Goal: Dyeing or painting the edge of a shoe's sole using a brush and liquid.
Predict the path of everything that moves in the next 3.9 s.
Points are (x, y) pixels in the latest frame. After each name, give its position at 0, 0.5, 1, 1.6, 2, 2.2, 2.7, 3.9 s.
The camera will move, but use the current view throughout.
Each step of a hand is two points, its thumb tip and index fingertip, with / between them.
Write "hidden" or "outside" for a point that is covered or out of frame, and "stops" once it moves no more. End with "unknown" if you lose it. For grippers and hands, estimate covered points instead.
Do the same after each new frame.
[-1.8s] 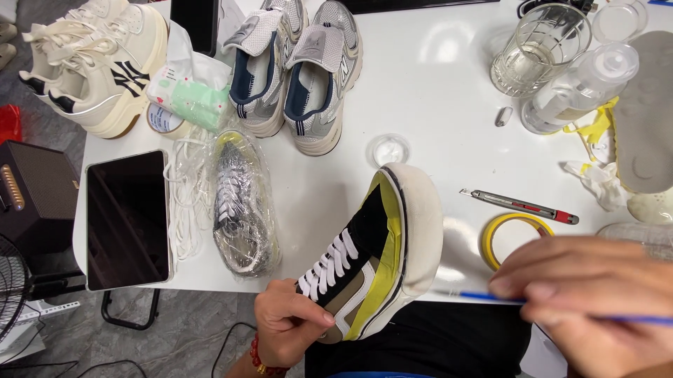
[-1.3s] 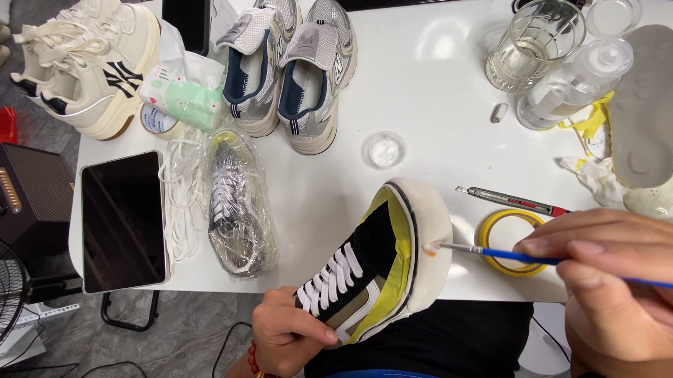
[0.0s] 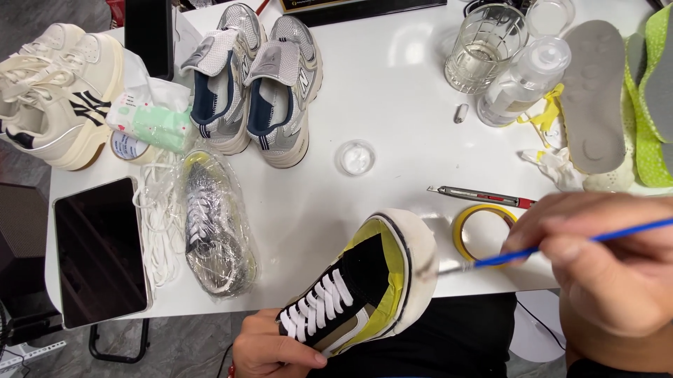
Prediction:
black and brown sneaker with yellow masking tape: (366, 283) (366, 281) (368, 289) (360, 282) (359, 270) (359, 275) (353, 265) (348, 266)
blue-handled paintbrush: (547, 248) (548, 265) (553, 201) (549, 176) (516, 275) (541, 222) (518, 273) (524, 223)
left hand: (315, 350)/(320, 353) (320, 347)/(322, 351) (318, 344)/(319, 348) (308, 325)/(306, 328) (307, 310)/(305, 312) (307, 314)/(305, 317) (303, 306)/(302, 306) (300, 306)/(297, 308)
right hand: (566, 237)/(563, 222) (545, 250)/(544, 242) (553, 194)/(550, 187) (528, 177)/(519, 175) (485, 278)/(484, 267) (515, 216)/(516, 207) (504, 258)/(503, 249) (505, 220)/(507, 210)

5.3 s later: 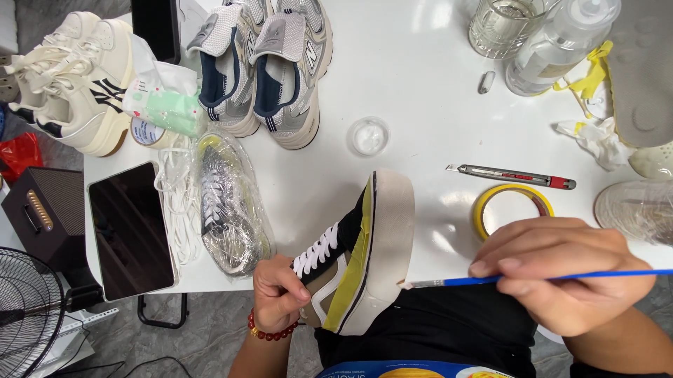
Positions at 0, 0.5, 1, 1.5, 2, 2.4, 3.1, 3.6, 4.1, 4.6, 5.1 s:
black and brown sneaker with yellow masking tape: (355, 255) (362, 266) (368, 275) (363, 271) (364, 275) (363, 276) (355, 268) (355, 275) (307, 195) (189, 109) (331, 186)
blue-handled paintbrush: (542, 277) (559, 218) (582, 214) (563, 204) (570, 195) (576, 218) (568, 211) (533, 205) (593, 139) (576, 140) (577, 186)
left hand: (305, 298)/(304, 296) (308, 309)/(306, 309) (312, 320)/(308, 320) (310, 326)/(315, 333) (312, 330)/(318, 338) (314, 336)/(322, 336) (303, 307)/(301, 314) (302, 312)/(299, 318) (285, 272)/(235, 237) (175, 204)/(101, 148) (261, 165)/(257, 160)
right hand: (515, 261)/(519, 249) (560, 205)/(556, 203) (574, 203)/(567, 194) (545, 206)/(537, 204) (564, 194)/(556, 195) (574, 208)/(571, 197) (580, 202)/(563, 199) (529, 201)/(519, 199) (608, 135)/(595, 138) (596, 134)/(586, 140) (607, 188)/(602, 168)

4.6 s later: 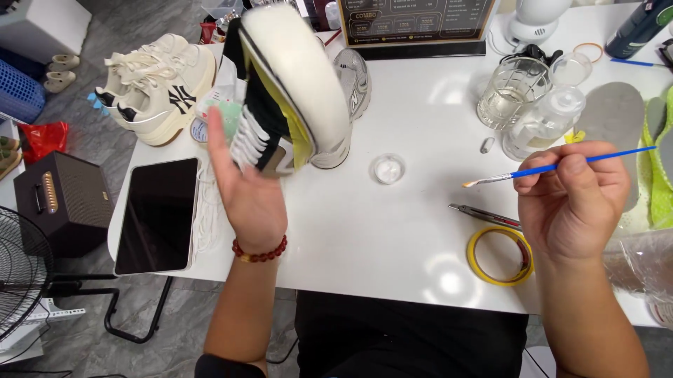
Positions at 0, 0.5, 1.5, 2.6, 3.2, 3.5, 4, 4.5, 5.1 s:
black and brown sneaker with yellow masking tape: (286, 94) (365, 183) (369, 207) (371, 214) (375, 219) (375, 218) (374, 216) (373, 218) (370, 222)
blue-handled paintbrush: (559, 166) (559, 187) (561, 223) (539, 241) (555, 207) (548, 209) (561, 229) (551, 252) (542, 206)
left hand: (259, 158)/(212, 110) (313, 155)/(311, 151) (328, 172)/(326, 171) (331, 182)/(329, 181) (333, 186)/(328, 185) (335, 188)/(331, 185) (333, 189)/(329, 187) (330, 192)/(325, 192) (331, 198)/(325, 197)
right hand: (573, 162)/(567, 167) (579, 188)/(576, 176) (549, 227)/(548, 217) (534, 243)/(534, 235) (554, 209)/(549, 209) (544, 213)/(539, 209) (561, 221)/(558, 217) (543, 253)/(543, 244) (536, 204)/(529, 203)

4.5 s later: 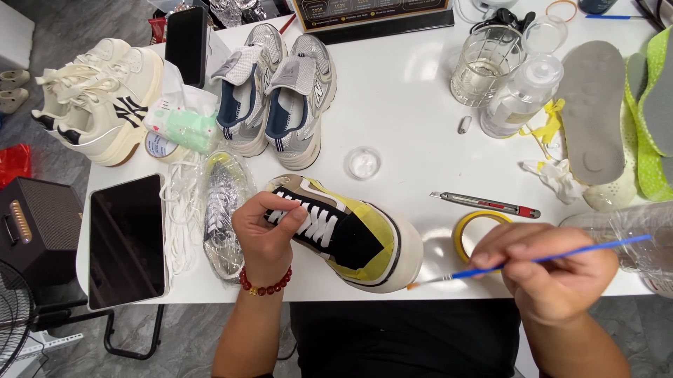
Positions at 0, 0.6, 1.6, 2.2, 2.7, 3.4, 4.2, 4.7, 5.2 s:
black and brown sneaker with yellow masking tape: (349, 233) (347, 238) (346, 242) (336, 237) (278, 213) (282, 225) (297, 233) (302, 244) (300, 241)
blue-handled paintbrush: (531, 261) (519, 210) (532, 227) (531, 261) (483, 177) (385, 146) (496, 251) (477, 255) (493, 242)
left hand: (301, 211)/(296, 210) (302, 216)/(296, 216) (306, 222)/(300, 220) (304, 225)/(297, 224) (258, 221)/(248, 222) (261, 236)/(252, 231) (260, 232)/(249, 231) (256, 240)/(245, 238) (262, 237)/(251, 235)
right hand: (523, 263)/(523, 253) (513, 208)/(507, 206) (526, 226)/(521, 227) (534, 248)/(532, 242) (471, 171)/(475, 160) (372, 151)/(372, 146) (504, 251)/(499, 240) (482, 260)/(475, 247) (490, 244)/(486, 239)

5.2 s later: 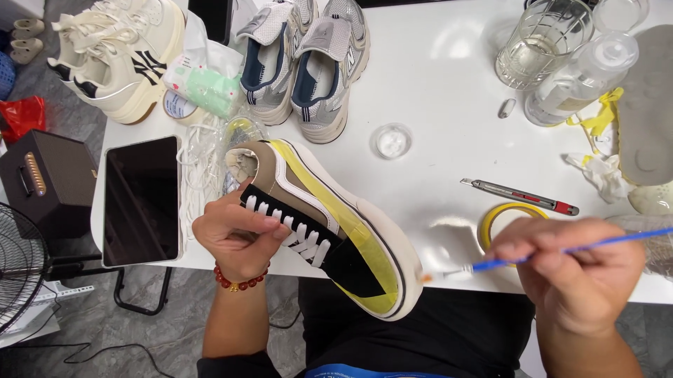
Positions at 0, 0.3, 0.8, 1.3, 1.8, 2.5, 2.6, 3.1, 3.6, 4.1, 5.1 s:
black and brown sneaker with yellow masking tape: (324, 229) (325, 228) (321, 226) (312, 228) (314, 236) (320, 242) (321, 242) (325, 245) (326, 248) (321, 241) (318, 239)
blue-handled paintbrush: (547, 254) (548, 248) (547, 259) (555, 275) (551, 261) (550, 263) (545, 259) (536, 239) (532, 228) (562, 278) (552, 298)
left hand: (282, 221)/(271, 220) (283, 227)/(275, 227) (291, 231)/(281, 229) (295, 243)/(286, 242) (299, 263)/(292, 260) (306, 269)/(294, 270) (307, 269)/(296, 269) (310, 274)/(300, 275) (315, 277)/(302, 278) (311, 269)/(301, 270) (315, 276)/(306, 269)
right hand: (543, 256)/(538, 249) (545, 251)/(540, 244) (547, 264)/(538, 256) (582, 275)/(574, 265) (564, 262)/(558, 253) (564, 258)/(553, 256) (554, 254)/(541, 253) (537, 234)/(527, 235) (533, 223)/(523, 226) (573, 270)/(562, 264) (576, 294)/(570, 277)

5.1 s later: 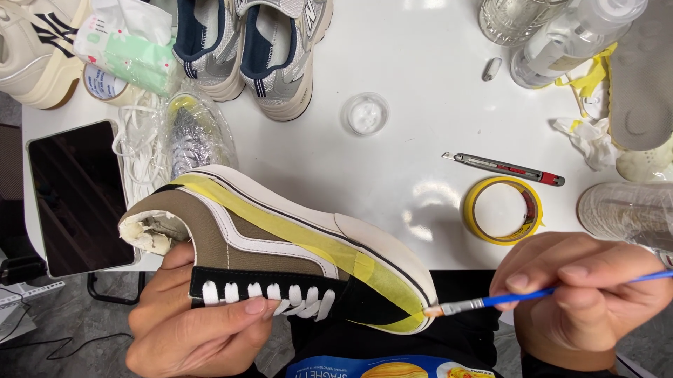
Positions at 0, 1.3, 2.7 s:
black and brown sneaker with yellow masking tape: (282, 250) (282, 257) (281, 265)
blue-handled paintbrush: (552, 292) (547, 269) (540, 235)
left hand: (282, 292)/(266, 295) (285, 304)/(269, 305) (286, 314)/(270, 320)
right hand: (579, 289)/(572, 268) (576, 263)/(568, 249) (541, 227)/(534, 220)

